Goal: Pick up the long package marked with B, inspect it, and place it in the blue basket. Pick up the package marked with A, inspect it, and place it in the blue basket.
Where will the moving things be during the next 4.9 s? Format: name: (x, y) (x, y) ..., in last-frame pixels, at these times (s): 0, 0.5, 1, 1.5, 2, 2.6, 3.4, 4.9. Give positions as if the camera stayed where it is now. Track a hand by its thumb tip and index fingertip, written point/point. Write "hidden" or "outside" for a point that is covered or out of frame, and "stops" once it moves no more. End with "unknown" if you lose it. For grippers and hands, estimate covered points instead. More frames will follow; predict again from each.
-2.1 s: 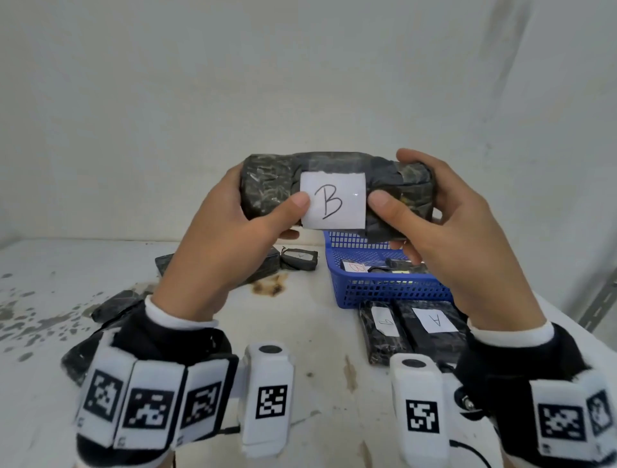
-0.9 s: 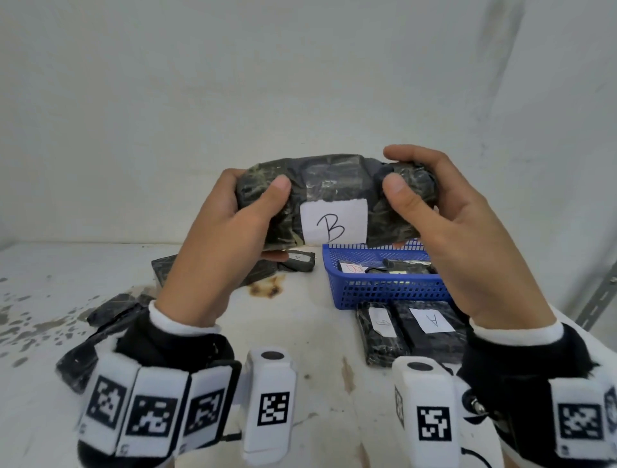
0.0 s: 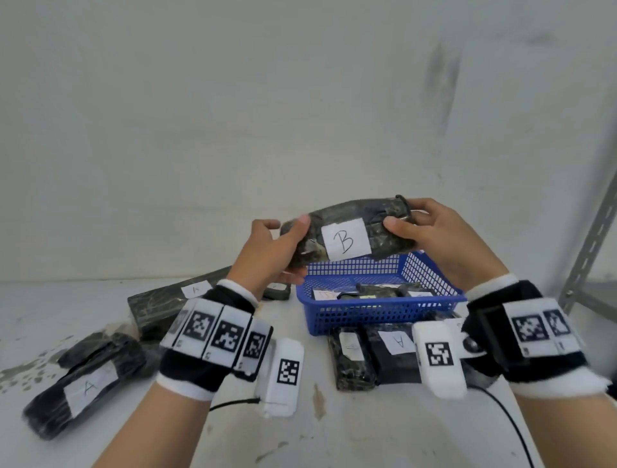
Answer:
long dark wrapped package labeled B: (348, 232) (378, 255) (381, 266) (381, 277) (371, 277) stops
small black wrapped package labeled A: (88, 388) (88, 388) (88, 388) (88, 388) (88, 388) (88, 388) (111, 378) (291, 246)
left hand: (308, 215)/(284, 221) (302, 260)/(290, 264) (307, 267)/(293, 258) (306, 266)/(295, 258) (284, 266)/(280, 277) (153, 346)/(126, 316) (105, 346)/(94, 359) (258, 248)/(259, 248)
right hand: (383, 221)/(392, 206) (400, 241)/(402, 239) (404, 255)/(406, 254) (404, 270)/(400, 267) (361, 239)/(359, 243) (265, 340)/(260, 342) (262, 361)/(261, 364) (308, 253)/(302, 236)

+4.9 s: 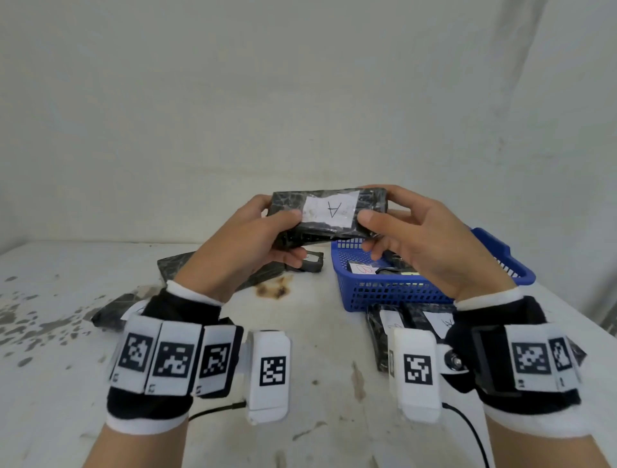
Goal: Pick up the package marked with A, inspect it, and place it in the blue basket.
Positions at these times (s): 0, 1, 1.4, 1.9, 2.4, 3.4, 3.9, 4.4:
small black wrapped package labeled A: (328, 213) (329, 207) (333, 216) (333, 215) (326, 201) stops
left hand: (299, 209)/(300, 209) (293, 189)/(300, 204) (308, 188)/(307, 206) (324, 195)/(308, 204) (328, 197)/(312, 181) (317, 204)/(299, 190) (307, 187)/(292, 184) (292, 174)/(305, 193)
right hand: (362, 215)/(351, 196) (358, 196)/(347, 192) (358, 187)/(357, 200) (337, 211)/(352, 199) (353, 198)/(356, 157) (334, 216)/(350, 191) (360, 185)/(355, 158) (366, 177)/(357, 188)

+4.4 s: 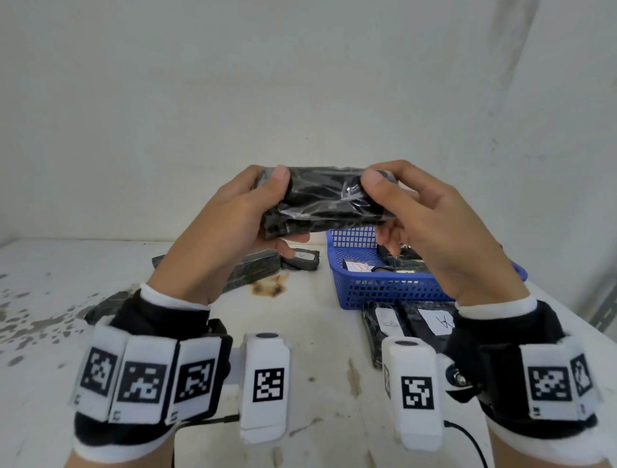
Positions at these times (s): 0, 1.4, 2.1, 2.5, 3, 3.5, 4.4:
left hand: (289, 170)/(302, 190) (288, 181)/(296, 187) (317, 201)/(307, 195) (318, 183)/(307, 197) (300, 191)/(301, 182) (319, 183)/(312, 198) (303, 191)/(308, 181)
right hand: (363, 174)/(354, 184) (358, 186)/(348, 168) (341, 203)/(355, 192) (335, 205)/(352, 195) (358, 182)/(359, 166) (361, 173)/(364, 189) (368, 178)/(363, 150)

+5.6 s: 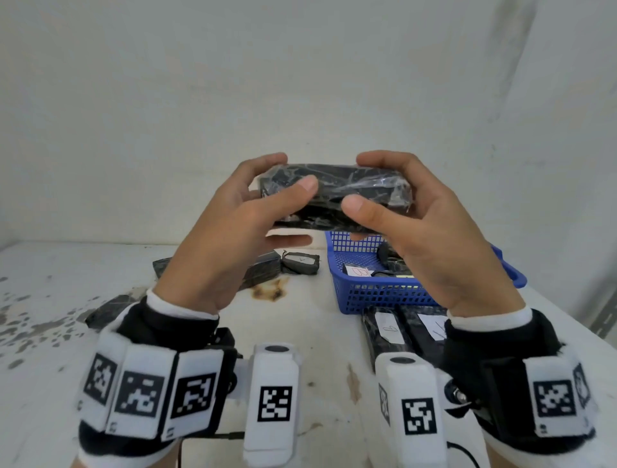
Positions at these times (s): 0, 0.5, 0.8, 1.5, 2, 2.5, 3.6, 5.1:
small black wrapped package labeled A: (335, 196) (332, 195) (333, 200) (332, 224) (337, 215) (336, 209) (334, 216) (339, 206)
left hand: (327, 195)/(297, 155) (301, 182)/(302, 175) (309, 183)/(307, 173) (313, 190)/(308, 171) (332, 192)/(341, 167) (334, 189)/(340, 184) (323, 197)/(318, 203) (328, 200)/(332, 187)
right hand: (346, 199)/(353, 162) (370, 187)/(361, 183) (366, 193)/(366, 207) (338, 201)/(327, 177) (357, 202)/(338, 176) (341, 204)/(339, 194) (336, 207)/(328, 186) (347, 195)/(339, 181)

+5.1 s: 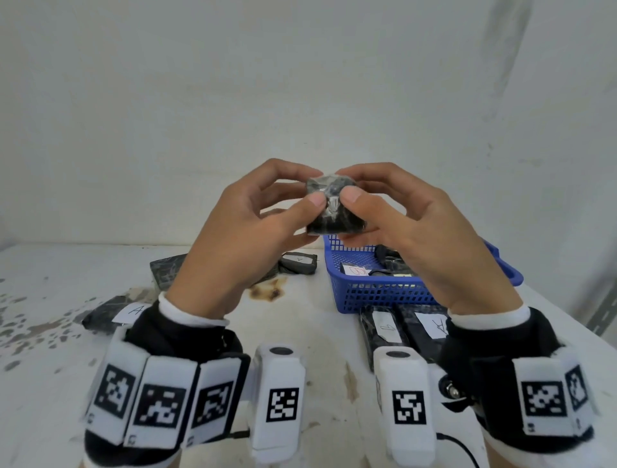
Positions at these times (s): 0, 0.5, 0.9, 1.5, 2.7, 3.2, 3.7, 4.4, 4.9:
small black wrapped package labeled A: (334, 205) (330, 197) (334, 201) (336, 221) (342, 205) (337, 192) (339, 227) (340, 226) (340, 213)
left hand: (323, 199)/(327, 186) (323, 214)/(310, 170) (323, 199)/(323, 162) (323, 206)/(323, 197) (329, 188)/(328, 182) (322, 205)/(322, 177) (322, 197)/(320, 208) (323, 184)/(318, 180) (328, 196)/(326, 181)
right hand: (341, 194)/(334, 180) (334, 212)/(353, 146) (332, 208)/(331, 169) (345, 185)/(330, 190) (352, 183)/(334, 191) (336, 219)/(373, 116) (339, 200)/(339, 148) (342, 184)/(336, 157) (341, 186)/(335, 171)

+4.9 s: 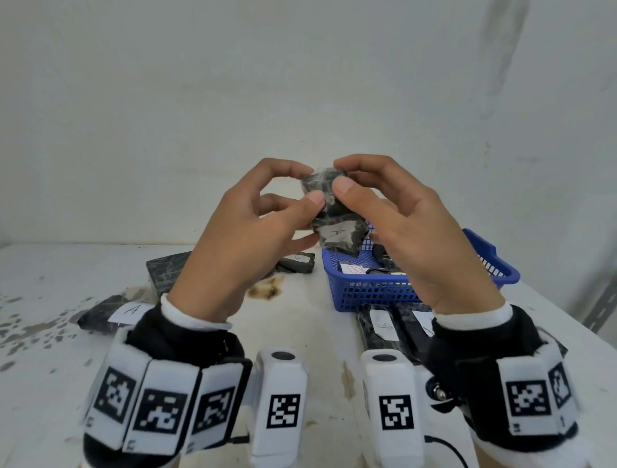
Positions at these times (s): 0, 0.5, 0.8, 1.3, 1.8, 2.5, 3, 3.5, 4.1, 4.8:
small black wrapped package labeled A: (335, 211) (311, 185) (319, 186) (326, 193) (325, 198) (321, 205) (323, 208) (322, 201) (326, 202) (324, 195)
left hand: (323, 194)/(321, 179) (275, 166)/(283, 136) (292, 172)/(287, 177) (318, 188)/(299, 179) (288, 156)/(292, 190) (309, 198)/(304, 190) (305, 171)/(296, 193) (312, 165)/(300, 174) (312, 177)/(300, 178) (306, 184)/(293, 167)
right hand: (336, 184)/(331, 169) (343, 196)/(353, 136) (366, 186)/(366, 139) (342, 210)/(346, 172) (359, 178)/(349, 180) (345, 210)/(350, 192) (361, 184)/(343, 186) (363, 186)/(354, 152) (351, 196)/(356, 188) (368, 179)/(358, 166)

